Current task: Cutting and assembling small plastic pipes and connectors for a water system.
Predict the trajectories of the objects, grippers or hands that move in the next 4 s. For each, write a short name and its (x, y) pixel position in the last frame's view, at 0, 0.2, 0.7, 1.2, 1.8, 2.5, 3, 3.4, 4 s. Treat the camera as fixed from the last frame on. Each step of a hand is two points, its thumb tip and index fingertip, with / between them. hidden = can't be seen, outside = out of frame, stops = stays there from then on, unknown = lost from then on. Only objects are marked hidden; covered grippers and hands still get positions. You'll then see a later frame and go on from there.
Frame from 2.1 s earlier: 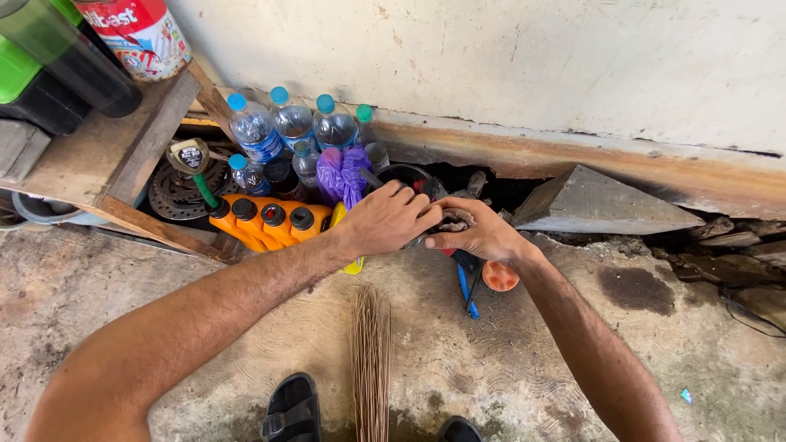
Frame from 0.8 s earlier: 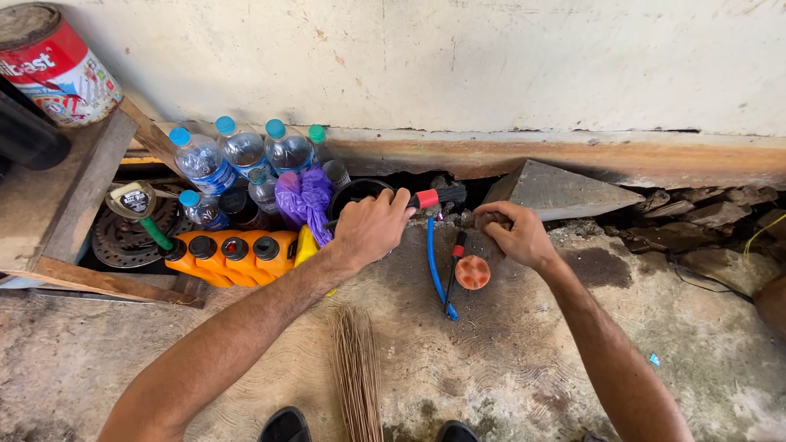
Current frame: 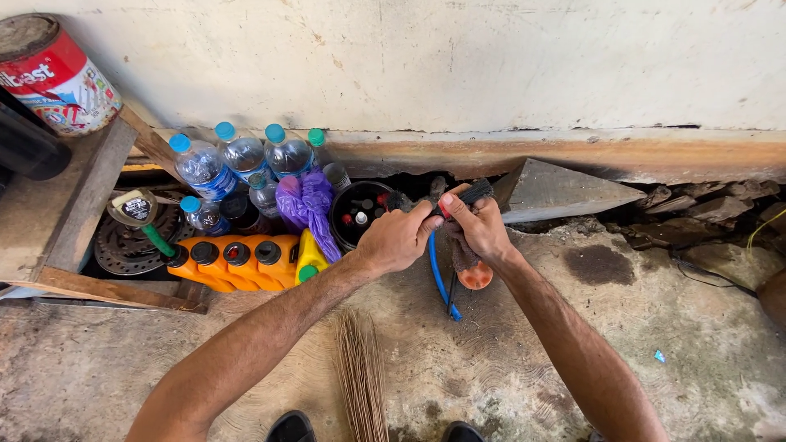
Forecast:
thick black brush with red collar: (443, 206) (442, 210) (435, 209) (429, 204) (426, 206) (424, 207) (430, 202) (428, 206) (426, 208)
left hand: (439, 219)/(427, 217) (439, 221)/(435, 233) (427, 216)/(419, 240) (420, 212)/(421, 224) (418, 215)/(416, 229) (418, 225)/(404, 211) (410, 215)/(401, 228) (404, 220)/(402, 213) (414, 222)/(409, 215)
right hand: (447, 198)/(443, 205) (448, 205)/(443, 207) (444, 217)/(438, 197) (435, 207)/(432, 203) (432, 211)/(431, 204) (435, 215)/(431, 198) (443, 210)/(439, 192) (444, 217)/(440, 194) (438, 218)/(436, 200)

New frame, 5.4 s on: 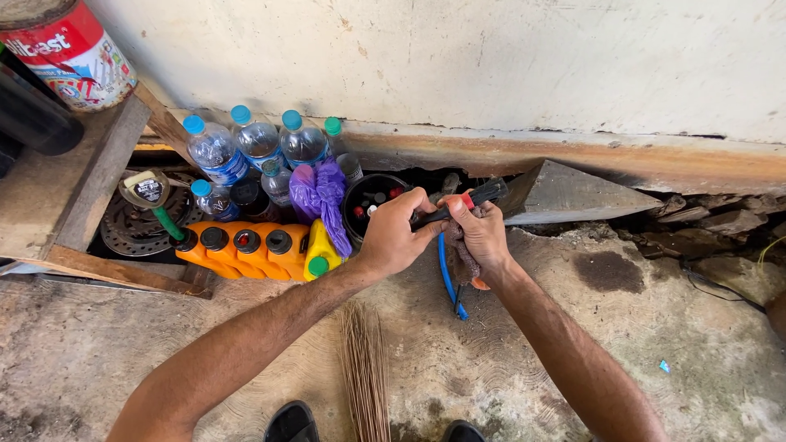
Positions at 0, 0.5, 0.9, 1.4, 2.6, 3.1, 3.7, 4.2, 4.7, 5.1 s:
thick black brush with red collar: (450, 209) (444, 206) (433, 200) (419, 200) (403, 209) (401, 213) (407, 211) stops
dirty brown rag: (462, 252) (463, 250) (461, 244) (446, 236) (406, 202) (406, 215) (416, 210) (457, 211) (478, 237) (499, 286)
left hand: (449, 227)/(426, 215) (441, 222)/(420, 212) (425, 212)/(425, 213) (410, 211)/(407, 202) (385, 230)/(382, 218) (387, 234)/(383, 219) (395, 227)/(390, 214) (395, 233)/(387, 211) (429, 259)/(419, 255) (448, 290)/(442, 280)
right hand: (453, 204)/(444, 206) (451, 205)/(449, 202) (448, 201)/(445, 187) (429, 190)/(432, 193) (388, 204)/(397, 191) (395, 213)/(396, 202) (405, 211)/(407, 193) (442, 213)/(448, 196) (468, 241)/(471, 229) (482, 267)/(485, 259)

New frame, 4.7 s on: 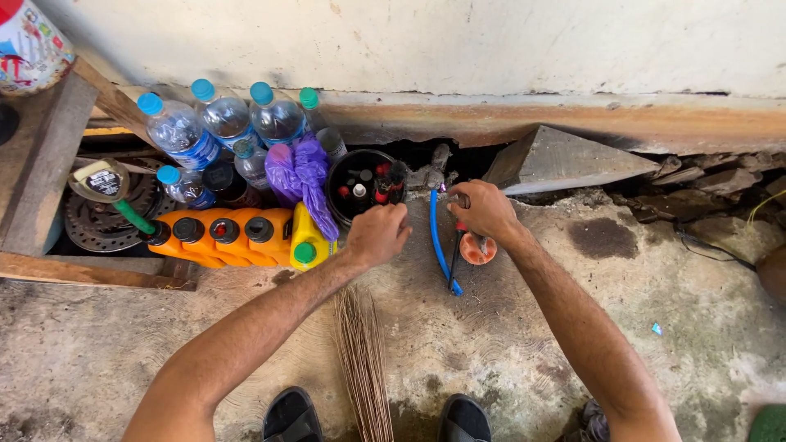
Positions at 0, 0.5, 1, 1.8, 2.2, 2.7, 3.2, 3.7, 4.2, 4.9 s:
thin black brush with red collar: (458, 242) (458, 242) (458, 242) (457, 241) (421, 244) (406, 224) (404, 217) (397, 231) (384, 217) (398, 215)
dirty brown rag: (461, 203) (484, 251) (466, 228) (483, 240) (461, 243) (434, 213) (444, 202) (418, 224) (462, 217) (423, 247)
left hand: (410, 229)/(400, 225) (432, 259)/(426, 249) (428, 250)/(421, 246) (423, 254)/(413, 252) (423, 233)/(419, 238) (412, 226)/(412, 225) (408, 220)/(405, 222) (400, 239)/(394, 229) (384, 227)/(378, 220) (396, 224)/(389, 227)
right hand: (451, 207)/(453, 195) (467, 233)/(470, 224) (455, 220)/(476, 222) (451, 222)/(469, 224) (423, 219)/(425, 225) (432, 189)/(428, 201) (446, 179)/(436, 194) (407, 248)/(401, 213) (457, 232)/(448, 211) (410, 206)/(410, 221)

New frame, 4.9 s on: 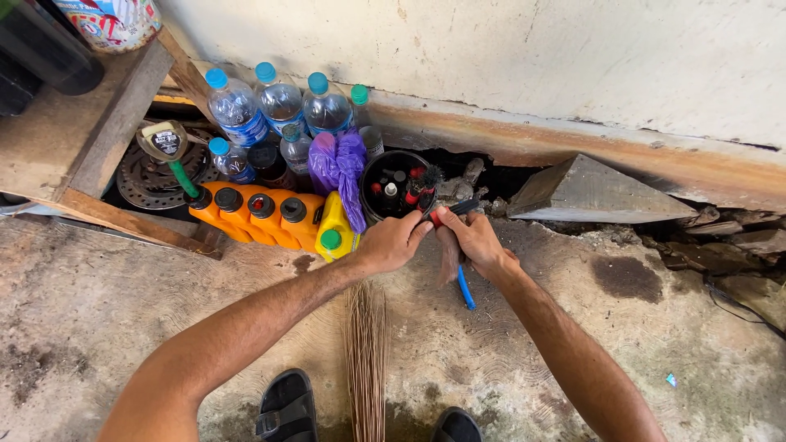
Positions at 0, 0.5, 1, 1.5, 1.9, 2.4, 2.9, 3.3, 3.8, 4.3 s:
thin black brush with red collar: (430, 217) (432, 225) (440, 207) (447, 188) (424, 197) (419, 206) stops
dirty brown rag: (450, 252) (455, 256) (455, 242) (485, 189) (440, 202) (432, 215) (434, 194) (467, 222) (469, 238) (506, 278)
left hand: (429, 224)/(421, 227) (433, 233)/(425, 235) (431, 222)/(420, 220) (395, 218)/(388, 203) (402, 225)/(396, 208) (407, 224)/(401, 206) (410, 229)/(405, 211) (413, 221)/(398, 203) (413, 217)/(405, 218) (420, 232)/(411, 232)
right hand: (445, 210)/(440, 225) (441, 224)/(439, 231) (453, 203)/(450, 209) (462, 182)/(470, 173) (419, 203)/(427, 186) (416, 203)/(422, 195) (418, 197)/(428, 182) (453, 193)/(462, 184) (453, 209)/(462, 203) (486, 254)/(493, 236)

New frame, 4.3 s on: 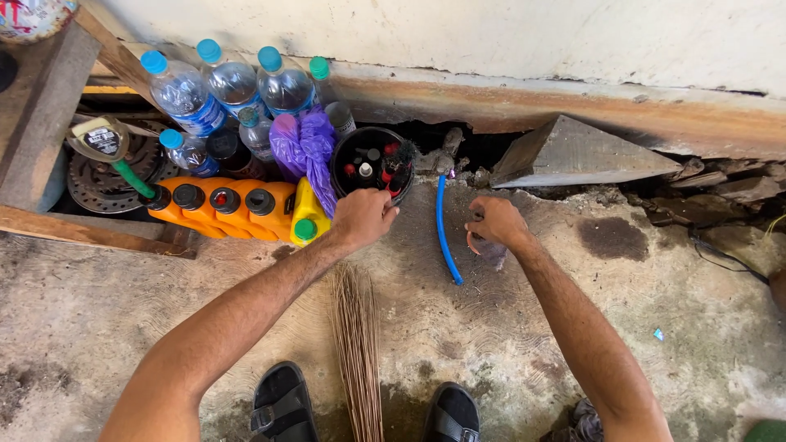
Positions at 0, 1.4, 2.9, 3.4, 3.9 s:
dirty brown rag: (490, 249) (461, 256) stops
round orange sponge pad with yellow backing: hidden (468, 197) (365, 189) (377, 191) (389, 179)
left hand: (396, 211)/(387, 211) (456, 206)/(448, 179) (387, 203)/(379, 164) (397, 203)/(394, 162) (407, 187)/(405, 148)
right hand: (467, 226)/(474, 207) (476, 227)/(469, 167) (391, 227)/(390, 160) (410, 213)/(394, 157) (419, 194)/(406, 142)

